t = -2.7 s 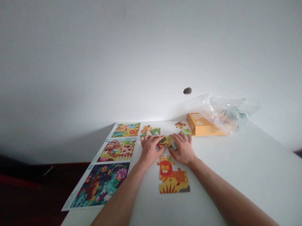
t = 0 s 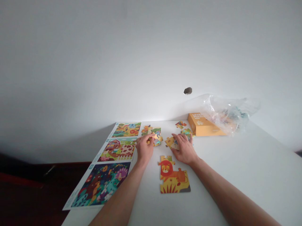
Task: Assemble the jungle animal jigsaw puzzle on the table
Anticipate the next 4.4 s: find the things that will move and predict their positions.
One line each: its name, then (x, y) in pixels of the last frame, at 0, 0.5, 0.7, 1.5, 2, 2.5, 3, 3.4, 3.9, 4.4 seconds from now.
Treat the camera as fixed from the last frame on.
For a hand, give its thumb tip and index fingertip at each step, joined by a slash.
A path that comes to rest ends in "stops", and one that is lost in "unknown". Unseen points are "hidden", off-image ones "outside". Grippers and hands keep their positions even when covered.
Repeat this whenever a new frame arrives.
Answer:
yellow grass-pattern puzzle piece: (171, 143) (167, 143) (167, 142) (166, 144) (163, 153) (155, 186) (153, 190) (158, 171) (159, 170) (159, 165)
left hand: (152, 138)/(155, 135) (160, 147)/(163, 140) (158, 146)/(162, 139) (161, 148)/(165, 142) (155, 139)/(158, 139) (154, 140)/(158, 138) (155, 140)/(160, 140) (156, 139)/(158, 138) (165, 148)/(167, 149) (161, 157)/(169, 149)
right hand: (174, 148)/(173, 135) (176, 146)/(170, 137) (178, 146)/(170, 137) (169, 150)/(169, 138) (167, 162)/(166, 148) (163, 201)/(157, 179) (162, 204)/(155, 182) (165, 186)/(157, 166) (168, 180)/(161, 164) (167, 174)/(166, 155)

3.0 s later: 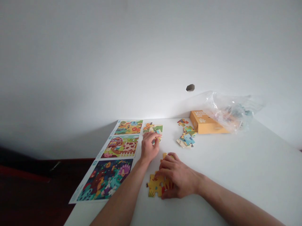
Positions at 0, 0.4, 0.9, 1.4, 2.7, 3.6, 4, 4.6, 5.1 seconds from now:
yellow grass-pattern puzzle piece: (155, 186) (161, 168) (162, 166) (161, 162) (164, 167) (167, 182) (166, 184) (161, 177) (158, 155)
left hand: (157, 138)/(161, 137) (158, 136)/(160, 136) (167, 145)/(169, 146) (163, 154)/(170, 147) (166, 164)/(172, 153) (166, 177)/(169, 172) (172, 186)/(173, 173) (164, 172)/(171, 173) (161, 156)/(164, 152)
right hand: (164, 200)/(158, 178) (167, 183)/(159, 163) (170, 177)/(163, 161) (169, 171)/(168, 153) (173, 165)/(171, 161) (177, 170)/(172, 162) (178, 169)/(174, 165) (187, 143)/(190, 134) (186, 145)/(188, 140)

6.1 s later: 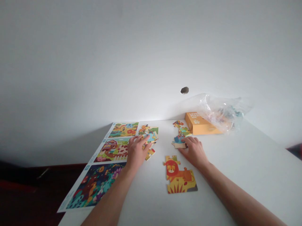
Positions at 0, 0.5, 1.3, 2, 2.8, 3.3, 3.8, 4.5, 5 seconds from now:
blue and cream puzzle piece: (179, 141) (165, 148) (158, 146) (143, 138) hidden hidden hidden hidden hidden
cream and pink puzzle piece: hidden hidden (170, 147) (150, 139) hidden hidden hidden hidden hidden
orange and gray puzzle piece: hidden hidden hidden (179, 142) (168, 143) (167, 143) (160, 143) stops
green leafy puzzle piece: hidden hidden hidden (184, 132) (184, 132) (183, 132) (170, 141) (172, 140) (170, 137)
left hand: (150, 143)/(150, 136) (162, 156)/(164, 142) (158, 146)/(158, 145) (145, 138)/(141, 135) (162, 154)/(165, 145) (161, 153)/(163, 144) (162, 157)/(166, 148) stops
right hand: (181, 148)/(181, 141) (171, 156)/(171, 148) (172, 157)/(174, 151) (180, 146)/(181, 137) (175, 152)/(170, 142) (180, 143)/(179, 137) (176, 149)/(173, 146) (182, 143)/(182, 134) (184, 143)/(182, 143)

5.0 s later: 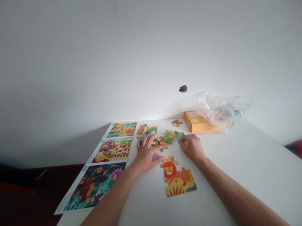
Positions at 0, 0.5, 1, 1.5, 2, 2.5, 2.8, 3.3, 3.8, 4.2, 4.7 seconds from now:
green leafy puzzle piece: (169, 137) (169, 136) (169, 136) (169, 136) (169, 136) (169, 136) (172, 136) (173, 136) (174, 136) (185, 137) (186, 138)
teal and orange puzzle piece: (179, 136) (181, 138) (184, 137) (183, 141) (183, 140) (189, 136) (189, 136) hidden hidden hidden hidden
left hand: (161, 157)/(165, 147) (159, 154)/(164, 146) (159, 154)/(164, 146) (159, 155)/(164, 146) (158, 152)/(164, 146) (158, 152)/(163, 146) (158, 152)/(164, 146) (159, 152)/(164, 146) (158, 152)/(163, 146) (157, 151)/(163, 146) (156, 149)/(159, 144)
right hand: (183, 142)/(181, 142) (181, 143)/(182, 134) (187, 136)/(187, 134) (188, 137)/(192, 141) (181, 143)/(181, 135) (175, 150)/(170, 141) (178, 146)/(173, 141) (183, 145)/(178, 136) (178, 142)/(178, 137) (185, 141)/(185, 136) (180, 142)/(178, 139)

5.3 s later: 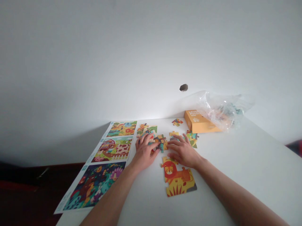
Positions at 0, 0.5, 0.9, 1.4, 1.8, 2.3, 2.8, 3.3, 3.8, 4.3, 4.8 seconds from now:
lioness face puzzle piece: (177, 122) (177, 122) (177, 122) (175, 123) (174, 125) (182, 134) (182, 152) (176, 162) (177, 163) stops
left hand: (157, 149)/(160, 144) (157, 149)/(160, 143) (162, 159)/(166, 155) (167, 167)/(170, 159) (166, 167)/(169, 160) (166, 168)/(169, 159) (162, 165)/(167, 159) (159, 164)/(168, 159) (160, 168)/(175, 166) (160, 169)/(176, 168) (160, 169)/(176, 169)
right hand: (170, 154)/(167, 148) (170, 155)/(164, 149) (174, 146)/(170, 143) (175, 124)/(178, 122) (174, 127)/(177, 125) (178, 133)/(178, 128) (181, 147)/(181, 143) (181, 163)/(180, 157) (183, 162)/(181, 152) (182, 161)/(181, 151) (181, 162)/(177, 151)

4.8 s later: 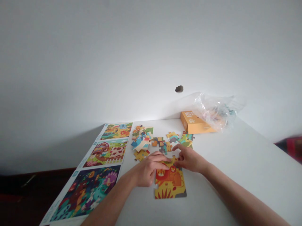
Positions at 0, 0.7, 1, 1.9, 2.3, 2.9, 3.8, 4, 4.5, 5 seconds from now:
blue and cream puzzle piece: (138, 144) (138, 144) (141, 141) (150, 137) (156, 134) (159, 134) hidden hidden hidden hidden
cream and pink puzzle piece: (145, 143) (146, 141) (146, 140) (155, 135) (162, 133) hidden hidden hidden hidden hidden
green leafy puzzle piece: (186, 140) (186, 140) (186, 140) (186, 140) (186, 140) (186, 140) (186, 140) (186, 140) (194, 144) (194, 145)
left hand: (156, 172)/(172, 171) (152, 157)/(160, 155) (140, 148)/(139, 138) (144, 147)/(144, 139) (145, 146)/(147, 137) (152, 150)/(154, 137) (155, 153)/(159, 143) (156, 156)/(161, 148) (157, 156)/(162, 149) (157, 156)/(162, 150)
right hand: (177, 164)/(173, 152) (170, 167)/(170, 170) (171, 168)/(175, 172) (169, 176)/(162, 166) (167, 173)/(163, 165) (170, 152)/(166, 145) (171, 145)/(171, 138) (168, 152)/(165, 139) (170, 149)/(170, 141) (170, 149)/(170, 142)

